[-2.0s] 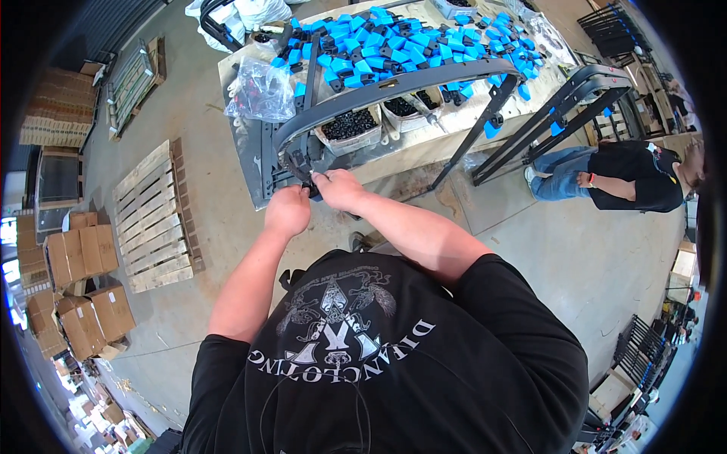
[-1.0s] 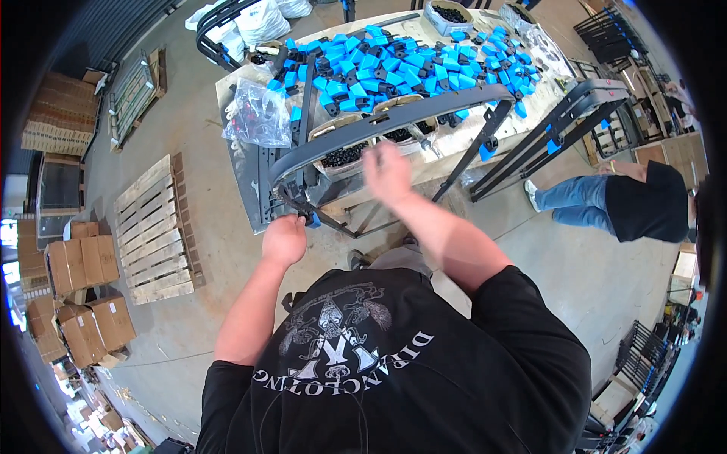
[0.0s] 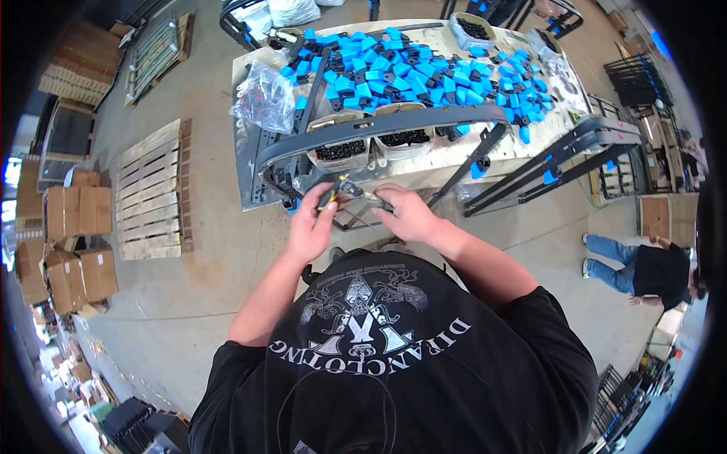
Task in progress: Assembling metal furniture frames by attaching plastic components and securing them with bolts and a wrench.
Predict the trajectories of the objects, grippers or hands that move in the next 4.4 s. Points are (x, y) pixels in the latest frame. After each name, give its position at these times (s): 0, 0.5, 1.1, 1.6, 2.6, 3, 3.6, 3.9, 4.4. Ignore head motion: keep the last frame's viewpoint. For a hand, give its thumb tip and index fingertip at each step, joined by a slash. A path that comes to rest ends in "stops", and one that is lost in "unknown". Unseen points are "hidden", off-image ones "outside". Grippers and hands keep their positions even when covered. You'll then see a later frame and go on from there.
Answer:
ratchet wrench: (369, 197) (375, 227) (386, 242) (337, 215) (303, 230) (308, 233) (313, 235) (312, 232) (313, 217)
yellow and black T-handle hex key: (331, 199) (278, 203) stops
left hand: (332, 207)/(330, 190) (273, 201)/(272, 200) (275, 199)/(275, 199) (275, 197)/(276, 192) (282, 199)/(280, 202) stops
right hand: (374, 214)/(376, 201) (366, 236)/(365, 233) (378, 249)/(381, 248) (331, 221)/(337, 210) (299, 212)/(302, 213) (295, 223)/(297, 227) (303, 224)/(306, 232) (304, 231)/(312, 231) (307, 227)/(321, 213)

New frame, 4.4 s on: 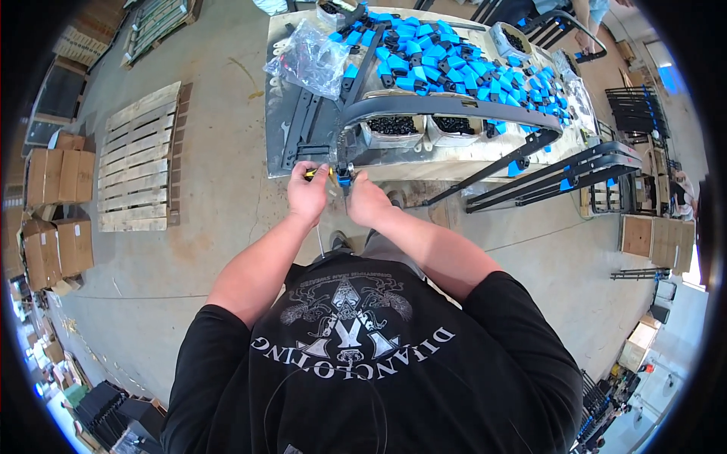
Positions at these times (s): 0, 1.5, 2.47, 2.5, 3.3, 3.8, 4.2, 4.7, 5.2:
ratchet wrench: (353, 193) (356, 218) (438, 221) (443, 225) (508, 218) (522, 179) (514, 173) (493, 192) (503, 194)
yellow and black T-handle hex key: (316, 176) (311, 176) (308, 172) (310, 172) (265, 197) (529, 180) (539, 182) (523, 160) (514, 158)
left hand: (324, 168)/(319, 170) (328, 190)/(316, 188) (327, 178)/(323, 178) (324, 176)/(318, 177) (270, 196)/(272, 201) (529, 195)/(527, 187) (520, 182)/(515, 182) (508, 175)/(489, 158) (511, 182)/(506, 178)
right hand: (347, 204)/(360, 190) (333, 214)/(346, 209) (421, 225)/(421, 225) (427, 229)/(427, 229) (504, 227)/(501, 220) (530, 188)/(511, 183) (537, 186)/(526, 176) (525, 159)/(519, 157) (522, 154)/(512, 163)

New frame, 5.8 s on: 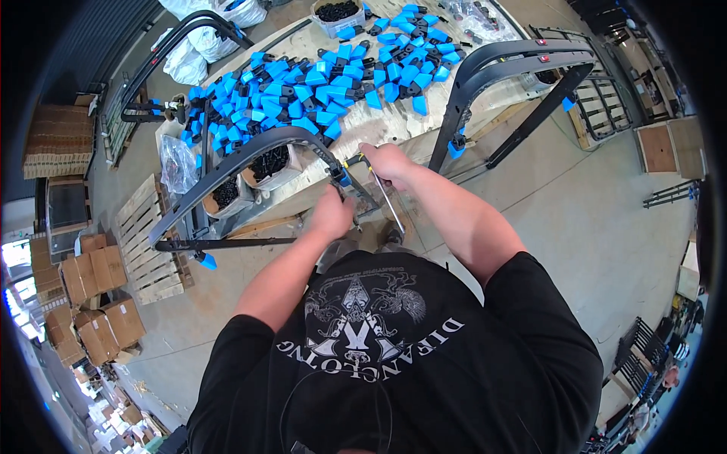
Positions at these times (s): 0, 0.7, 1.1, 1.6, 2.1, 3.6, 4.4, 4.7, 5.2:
ratchet wrench: (346, 204) (355, 205) (350, 199) (354, 188) (357, 205) (353, 202) (271, 217) (252, 182) hidden
yellow and black T-handle hex key: (363, 159) (375, 155) (366, 157) (369, 155) (368, 154) (371, 155) (370, 153) (402, 175) (289, 156)
left hand: (352, 200)/(338, 197) (357, 200)/(352, 196) (355, 199)/(346, 196) (352, 186)/(352, 195) (358, 196)/(348, 198) (356, 198)/(345, 192) (284, 207)/(280, 208) (262, 191)/(256, 176) (259, 267)/(259, 260)
right hand: (363, 147)/(367, 168) (371, 145)/(373, 161) (356, 158)/(368, 167) (356, 160)/(368, 168) (353, 157)/(366, 166) (369, 176)/(375, 176) (354, 164)/(389, 145) (385, 180)/(404, 177) (295, 168)/(307, 171)

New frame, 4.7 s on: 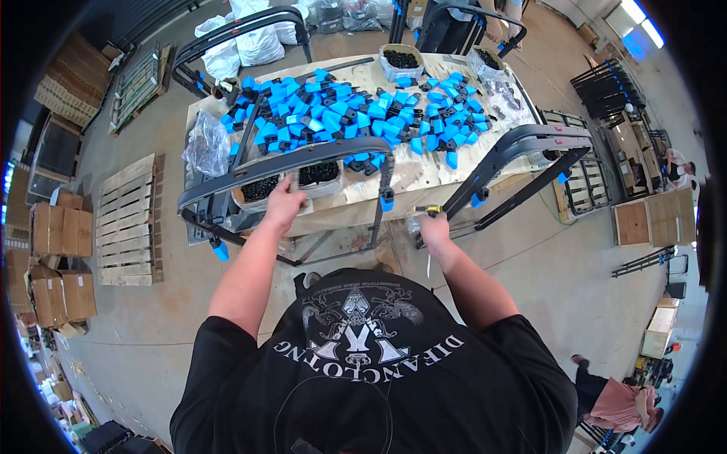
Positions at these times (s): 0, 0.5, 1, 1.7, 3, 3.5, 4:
dark metal frame with blue fittings: (284, 162) (284, 162) (280, 166) (278, 166) (280, 186) (264, 173) (253, 175)
yellow and black T-handle hex key: (429, 211) (336, 171) (327, 165) (315, 157) (315, 157) (315, 157) hidden
left hand: (301, 196)/(295, 181) (270, 273)/(268, 266) (233, 239)/(229, 243) (230, 241)/(227, 247) (244, 242)/(237, 237) (243, 239)/(234, 233) (212, 237)/(206, 229)
right hand: (413, 214)/(426, 215) (338, 183)/(346, 190) (383, 201)/(402, 202) (391, 200)/(385, 205) (386, 205)/(400, 197) (395, 155)/(411, 139) (230, 130)/(239, 122)

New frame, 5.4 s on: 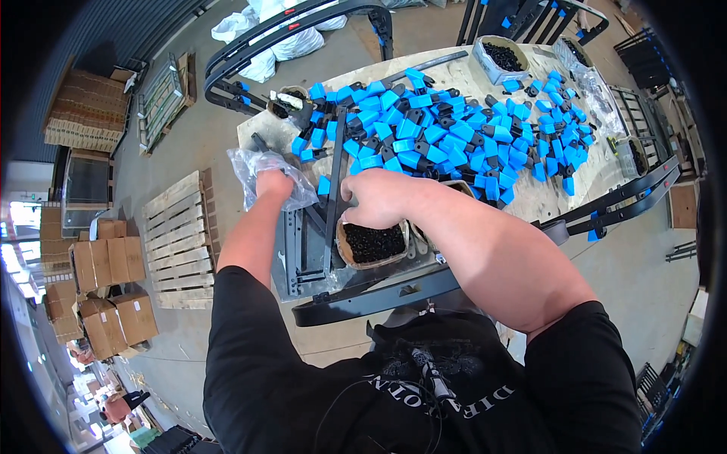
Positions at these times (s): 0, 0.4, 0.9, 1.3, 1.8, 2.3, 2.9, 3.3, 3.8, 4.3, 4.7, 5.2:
dark metal frame with blue fittings: (420, 288) (420, 288) (420, 288) (420, 288) (420, 288) (420, 288) (420, 288) (420, 288) (420, 288) (440, 344) (441, 288) (431, 280)
clear plastic bag of parts: (270, 177) (271, 178) (290, 195) (292, 187) stops
small red and black plastic clip: hidden hidden hidden (267, 219) (383, 289) (399, 280) (403, 271) (404, 274) (401, 273) (412, 337) (405, 290) (363, 303)
left hand: (290, 178)/(280, 175) (292, 175)/(284, 173) (293, 198)/(286, 197) (271, 229)/(257, 218) (383, 303)/(378, 293) (400, 302)/(397, 280) (404, 291)/(407, 274) (404, 299)/(408, 267) (347, 282)/(327, 255) (318, 354)/(317, 338) (320, 341)/(333, 334) (333, 343)/(331, 337)
right hand: (347, 222)/(354, 200) (348, 224)/(355, 203) (352, 218)/(356, 198) (351, 210)/(357, 197) (345, 204)/(351, 189) (344, 200)/(351, 184) (341, 201)/(351, 185) (340, 201)/(347, 183) (347, 192)/(358, 180) (376, 233)/(381, 211) (626, 287)/(626, 265) (520, 293)/(526, 281)

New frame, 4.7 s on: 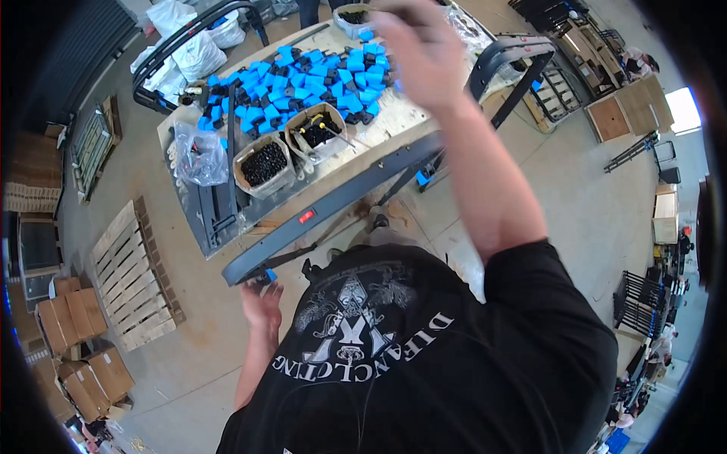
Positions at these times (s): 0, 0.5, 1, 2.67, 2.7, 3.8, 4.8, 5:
dark metal frame with blue fittings: (335, 201) (316, 188) (333, 187) (492, 70) (490, 70) (508, 97) (500, 84) (496, 85)
small red and black plastic clip: (306, 216) (261, 223) (272, 229) (470, 74) (469, 74) (489, 105) (479, 90) (470, 90)
left hand: (241, 283)/(253, 278) (253, 283)/(252, 282) (271, 266)/(270, 273) (465, 135)/(451, 131) (462, 136)/(449, 132) (460, 126)/(468, 129) (467, 107)/(475, 108) (458, 117)/(465, 119)
right hand: (379, 27)/(377, 23) (411, 181)/(418, 176) (435, 186)/(439, 188) (537, 98)/(528, 88) (537, 96)/(528, 87) (539, 89)/(534, 89) (541, 92)/(532, 101) (549, 122)/(542, 132)

